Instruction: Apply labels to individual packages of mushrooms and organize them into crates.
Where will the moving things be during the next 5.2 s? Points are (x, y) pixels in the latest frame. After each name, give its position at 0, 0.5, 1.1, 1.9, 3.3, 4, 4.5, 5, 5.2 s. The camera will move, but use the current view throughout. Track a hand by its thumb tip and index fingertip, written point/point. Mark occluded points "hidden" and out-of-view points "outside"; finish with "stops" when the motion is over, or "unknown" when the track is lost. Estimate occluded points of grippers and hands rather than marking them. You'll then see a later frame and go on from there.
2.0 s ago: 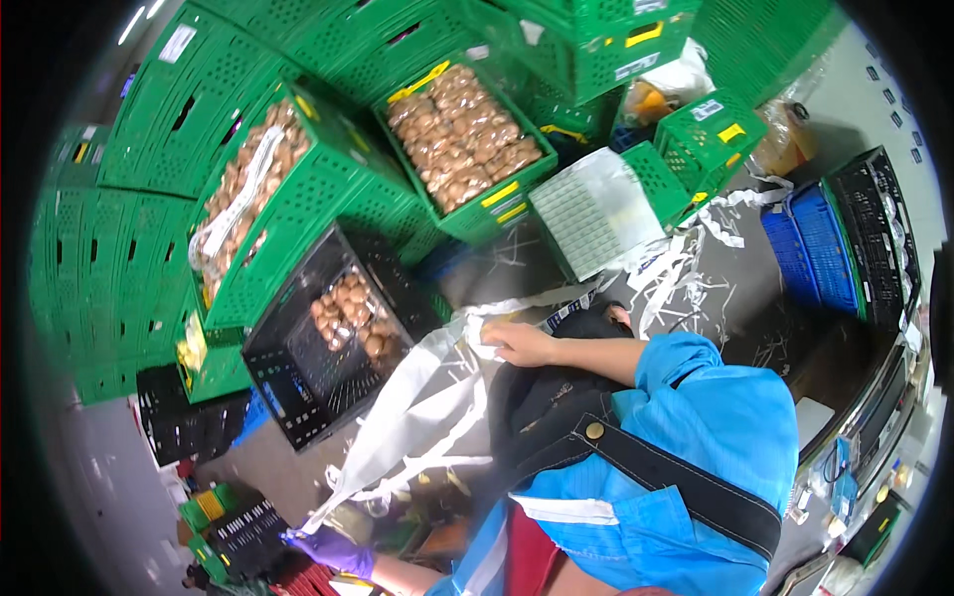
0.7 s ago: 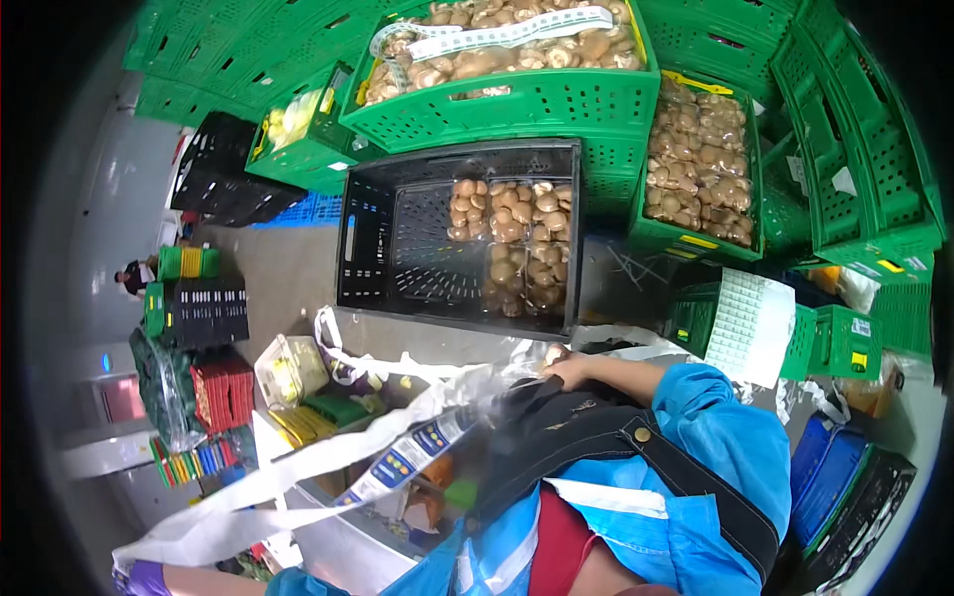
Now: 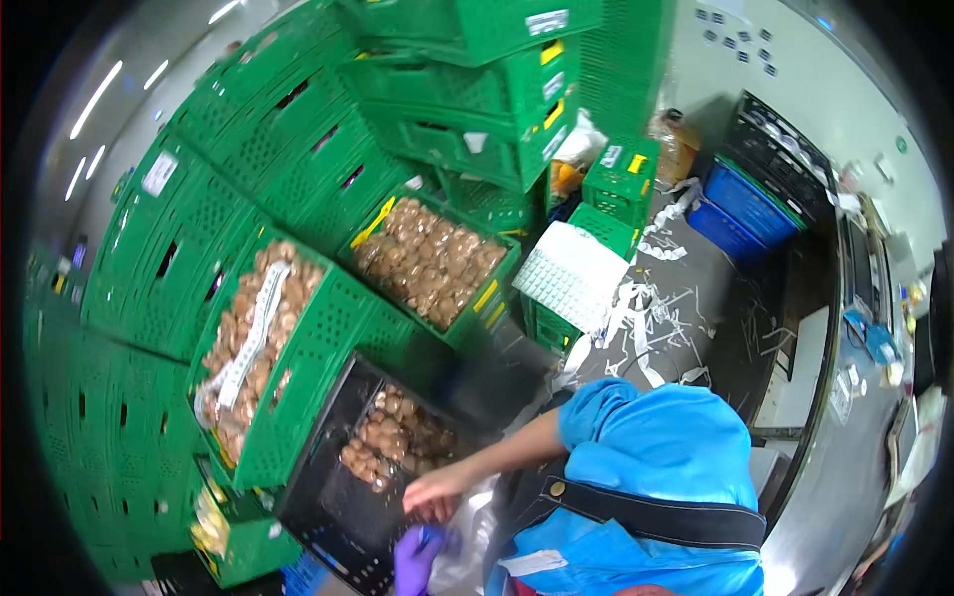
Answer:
long strip of blue labels on white backing: (465, 529) (470, 511) (447, 493) (455, 456) (484, 376) (483, 413) (478, 368) (477, 360) (478, 356)
white sheet of small stickers: (571, 276) (571, 276) (571, 276) (571, 276) (463, 251) (273, 316) stops
blue product label: hidden (468, 509) (447, 491) (454, 455) (484, 376) (483, 413) (478, 368) (477, 360) (478, 356)
left hand: (438, 538)/(438, 534) (464, 506)/(461, 502) (441, 489)/(439, 486) (446, 454)/(445, 449) (475, 366)/(478, 366) (471, 415)/(472, 412) (471, 368)/(472, 366) (473, 358)/(474, 359) (473, 354)/(474, 355)
right hand: (418, 511)/(414, 512) (464, 505)/(457, 500) (441, 487)/(437, 479) (451, 396)/(453, 393) (440, 210)/(431, 213) (313, 210)/(313, 190) (478, 255)/(474, 258) (491, 291)/(490, 295) (497, 271)/(492, 275)

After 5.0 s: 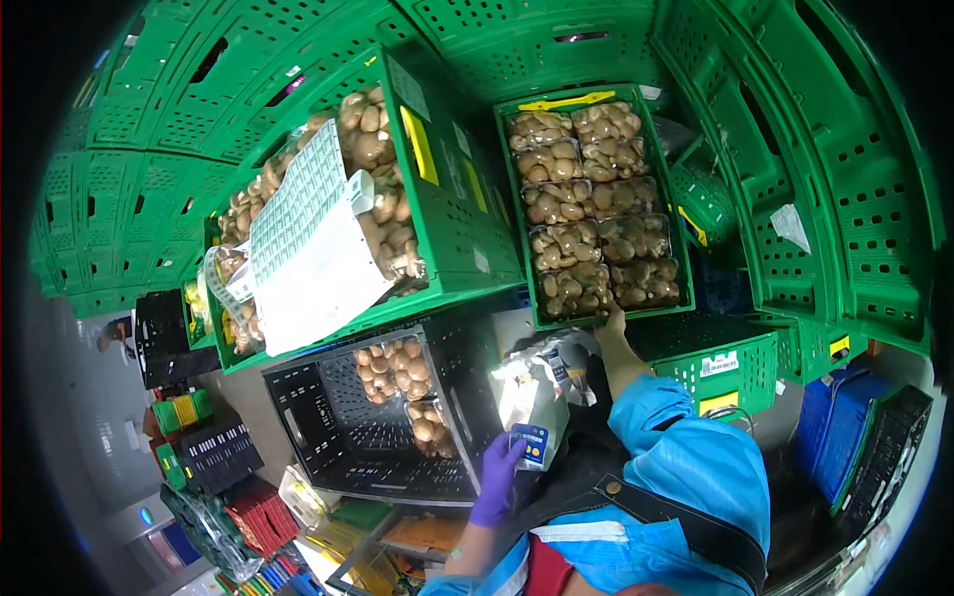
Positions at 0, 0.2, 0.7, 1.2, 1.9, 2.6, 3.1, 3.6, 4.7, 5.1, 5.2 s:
long strip of blue labels on white backing: (529, 444) (533, 436) (561, 332) (556, 320) (562, 310) (529, 341) (518, 464) (623, 534) (553, 536) (511, 551) (494, 546)
green crate of mushroom packs: (592, 209) (606, 207) (617, 252) (611, 254) (616, 257) (628, 283) (642, 412) (683, 437) (707, 415) stops
blue product label: (529, 444) (533, 437) (563, 316) (561, 303) (566, 296) (537, 314) (527, 451) (629, 527) (551, 531) (511, 558) (493, 553)
left hand: (526, 442)/(528, 435) (531, 433)/(532, 427) (570, 303)/(573, 297) (550, 281)/(549, 284) (556, 278)/(554, 282) (532, 297)/(532, 300) (531, 435)/(532, 431) (631, 519)/(640, 511) (549, 537)/(551, 529) (512, 548)/(510, 545) (494, 542)/(493, 540)
right hand: (615, 299)/(611, 299) (639, 293)/(631, 293) (671, 328)/(660, 328) (630, 358)/(622, 361) (680, 247)/(685, 252) (706, 270)/(720, 260) (738, 413)/(749, 401) (778, 384)/(787, 373) (677, 485)/(678, 459) (519, 561)/(515, 541) (498, 557)/(498, 540)

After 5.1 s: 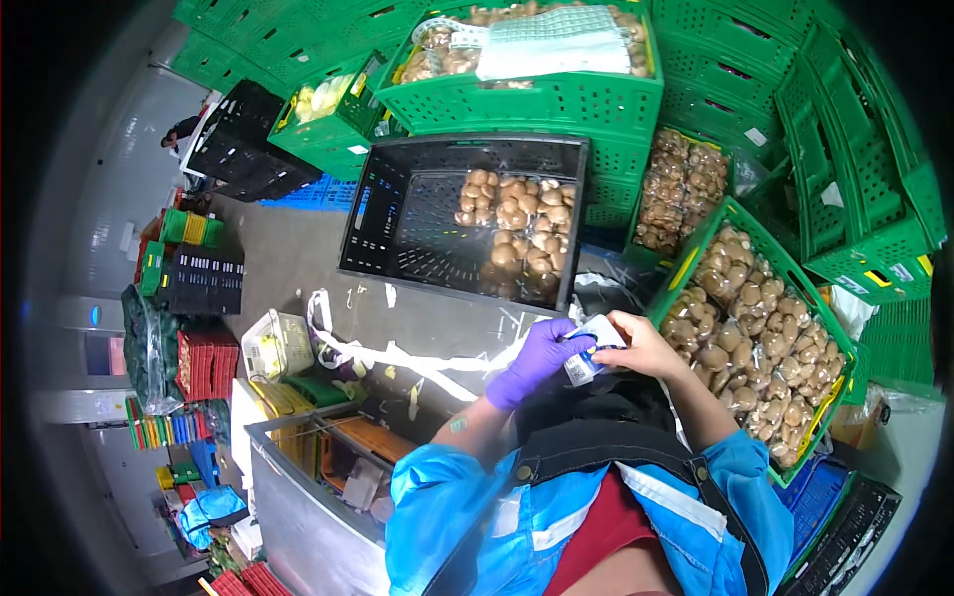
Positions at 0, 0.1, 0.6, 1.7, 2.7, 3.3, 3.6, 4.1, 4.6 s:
long strip of blue labels on white backing: (587, 349) (568, 340) (527, 323) (429, 270) (464, 275) (462, 256) (464, 256) (496, 282) (489, 275)
blue product label: (583, 359) (563, 351) (530, 322) (474, 204) (469, 197) stops
blue product label: hidden hidden hidden (443, 283) (521, 210) (507, 199) stops
blue product label: hidden hidden hidden hidden (473, 253) (466, 239) (473, 238) (550, 196) (559, 205)
blue product label: hidden hidden hidden hidden (448, 293) (449, 279) (454, 275) (484, 303) (476, 295)
left hand: (591, 343)/(585, 345) (569, 335)/(564, 338) (527, 320)/(528, 314) (423, 267)/(430, 263) (466, 266)/(457, 274) (455, 257)/(456, 262) (473, 243)/(467, 220) (494, 284)/(494, 287) (487, 277)/(490, 280)
right hand: (597, 357)/(598, 335) (574, 348)/(577, 330) (534, 314)/(538, 307) (473, 209)/(470, 183) (504, 201)/(513, 195) (489, 202)/(505, 188) (479, 235)/(485, 236) (548, 205)/(552, 185) (557, 214)/(561, 185)

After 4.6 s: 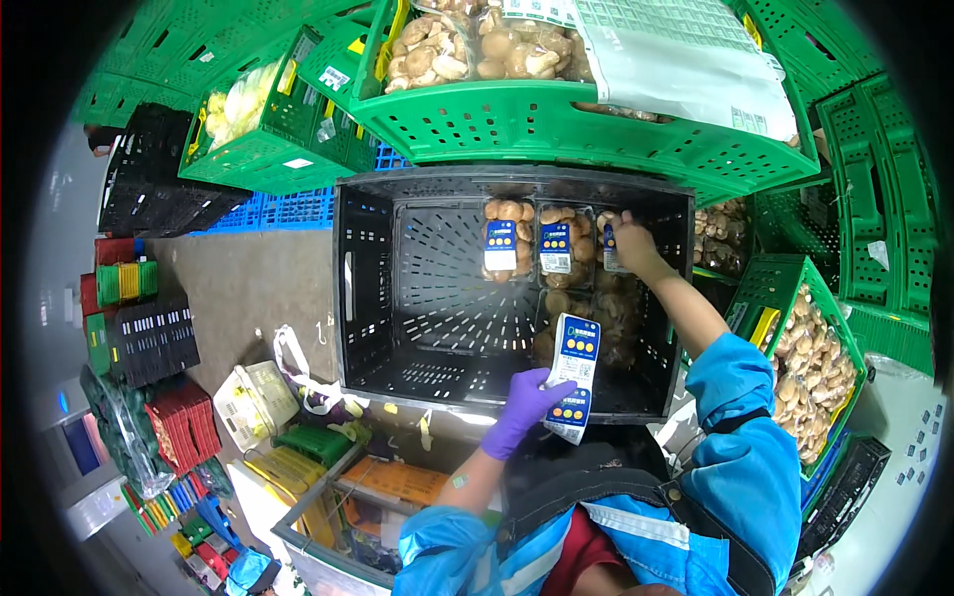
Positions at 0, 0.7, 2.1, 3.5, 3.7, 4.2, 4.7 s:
long strip of blue labels on white backing: (571, 378) (564, 445) (502, 441) (346, 439) (261, 455) (479, 463) (611, 435)
blue product label: (566, 413) (565, 441) (550, 339) stops
left hand: (573, 387)/(570, 381) (576, 457)/(564, 424) (483, 435)/(489, 428) (279, 456)/(285, 440) (187, 528)/(179, 513) (493, 467)/(511, 461) (603, 406)/(603, 397)
right hand: (608, 255)/(609, 214) (584, 451)/(595, 438) (535, 431)/(510, 393) (612, 336)/(625, 302) (610, 334)/(619, 297) (606, 330)/(613, 302) (634, 467)/(640, 403)

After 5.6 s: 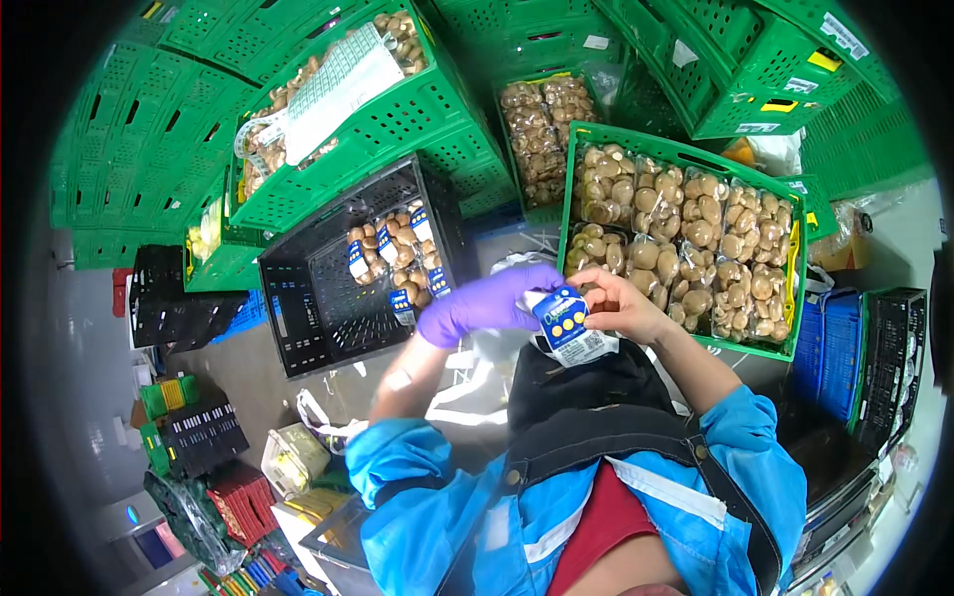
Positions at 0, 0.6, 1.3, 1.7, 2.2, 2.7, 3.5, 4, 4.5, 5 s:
long strip of blue labels on white backing: (563, 328) (563, 350) (554, 341) (551, 317) (565, 316) (567, 319) (551, 305) (573, 330) (568, 353) (511, 424)
blue product label: (569, 326) (567, 349) (586, 263) stops
blue product label: hidden hidden hidden (575, 320) (596, 305) (609, 186) stops
blue product label: hidden hidden hidden hidden hidden hidden (583, 312) (669, 200) (654, 211) hidden
left hand: (540, 333)/(561, 293) (561, 348)/(564, 341) (544, 330)/(552, 310) (541, 300)/(540, 289) (579, 292)/(572, 289) (556, 307)/(557, 295) (555, 297)/(548, 288) (558, 316)/(563, 310) (563, 343)/(564, 329) (488, 413)/(484, 401)
right hand: (584, 328)/(568, 287) (581, 361)/(577, 345) (595, 266)/(606, 223) (578, 324)/(570, 298) (607, 281)/(609, 271) (611, 188)/(615, 164) (597, 304)/(596, 291) (667, 207)/(676, 184) (652, 196)/(654, 168) (544, 367)/(508, 344)

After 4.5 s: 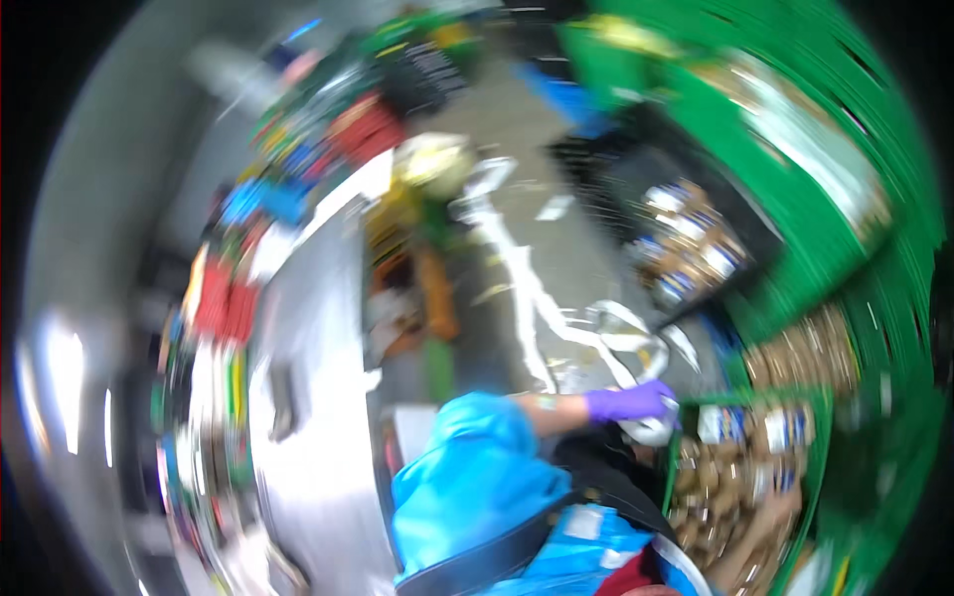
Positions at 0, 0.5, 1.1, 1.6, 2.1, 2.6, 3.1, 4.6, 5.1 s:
long strip of blue labels on white backing: (650, 423) (587, 381) (521, 359) (550, 354) (561, 374) (611, 415) (662, 438) (641, 445) (641, 451)
left hand: (660, 417)/(671, 415) (598, 357)/(608, 352) (528, 337)/(533, 333) (535, 329)/(543, 293) (556, 346)/(570, 331) (622, 394)/(642, 390) (661, 421)/(686, 424) (637, 431)/(644, 438) (639, 448)/(649, 457)
right hand: (775, 478)/(799, 475) (643, 404)/(660, 365) (550, 366)/(550, 350) (562, 353)/(572, 325) (581, 362)/(591, 325) (623, 416)/(640, 402) (665, 456)/(678, 443) (703, 499)/(720, 497) (697, 487)/(734, 487)

